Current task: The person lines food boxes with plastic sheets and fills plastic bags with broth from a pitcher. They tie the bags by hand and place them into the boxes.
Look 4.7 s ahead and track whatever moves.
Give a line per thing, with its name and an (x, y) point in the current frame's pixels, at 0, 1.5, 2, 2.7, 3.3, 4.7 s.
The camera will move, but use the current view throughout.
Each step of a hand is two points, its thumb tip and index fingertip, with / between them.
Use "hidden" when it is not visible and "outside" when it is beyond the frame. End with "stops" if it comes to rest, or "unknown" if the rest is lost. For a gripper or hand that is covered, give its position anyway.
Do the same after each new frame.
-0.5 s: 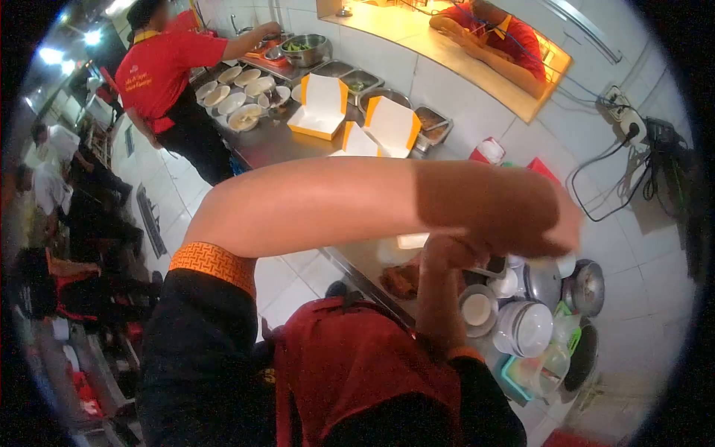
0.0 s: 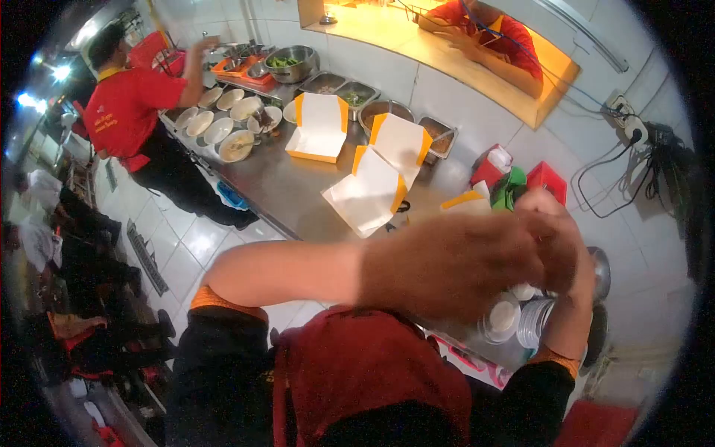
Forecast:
left hand: (474, 301)/(502, 285) (398, 262)/(398, 259) (401, 260)/(401, 257) (404, 254)/(406, 259) (398, 256)/(397, 260) (402, 257)/(404, 258)
right hand: (510, 238)/(511, 231) (400, 265)/(407, 255) (404, 261)/(411, 257) (407, 261)/(411, 257) (405, 260)/(408, 256) (411, 258)/(411, 253)

